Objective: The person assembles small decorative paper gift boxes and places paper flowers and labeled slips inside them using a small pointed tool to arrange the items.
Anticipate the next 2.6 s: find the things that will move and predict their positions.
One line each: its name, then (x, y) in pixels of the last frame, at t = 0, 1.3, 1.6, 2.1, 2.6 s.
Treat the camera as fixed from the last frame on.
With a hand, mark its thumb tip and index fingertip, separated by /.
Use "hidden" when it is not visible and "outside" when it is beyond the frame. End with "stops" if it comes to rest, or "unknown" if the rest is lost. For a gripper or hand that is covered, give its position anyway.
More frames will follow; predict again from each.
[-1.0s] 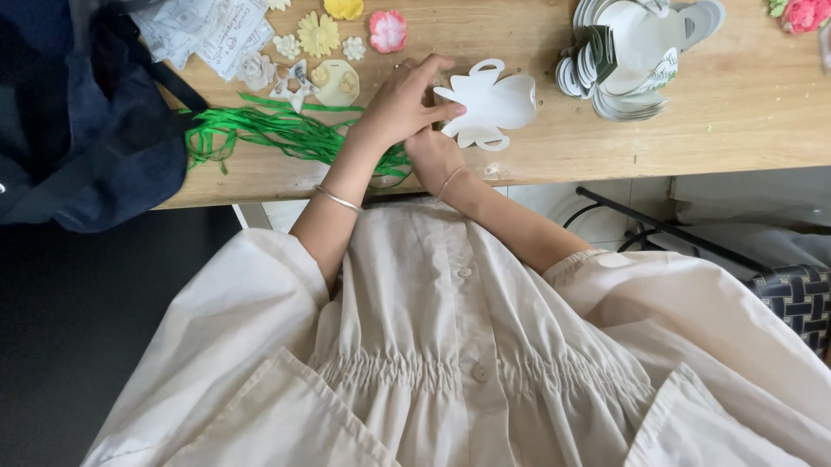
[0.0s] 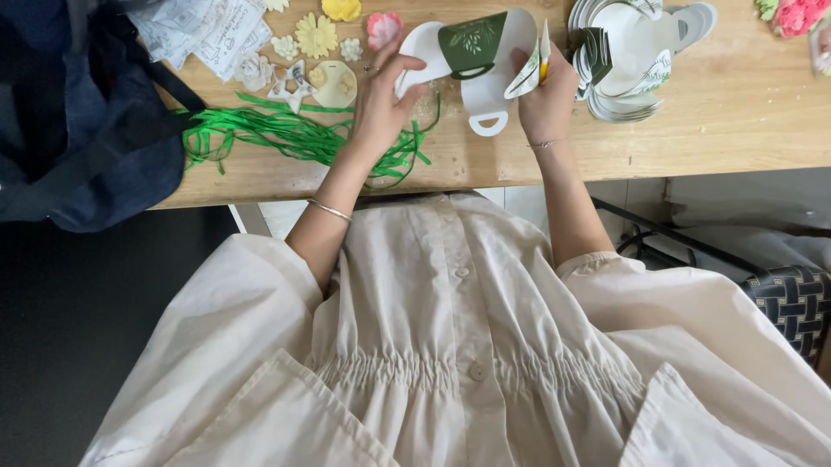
green and white paper gift box blank: (478, 67) (440, 49) (453, 44) (457, 59) (471, 58)
yellow pointed craft tool: (543, 70) (562, 91) (537, 90) (518, 80) (545, 92)
left hand: (422, 89)/(418, 65) (413, 40)/(412, 19) (419, 33)/(419, 21) (426, 50)/(427, 40) (435, 57)/(441, 51)
right hand: (516, 51)/(521, 62) (553, 45)/(560, 40) (513, 66)/(537, 32) (498, 54)/(485, 55) (508, 77)/(522, 56)

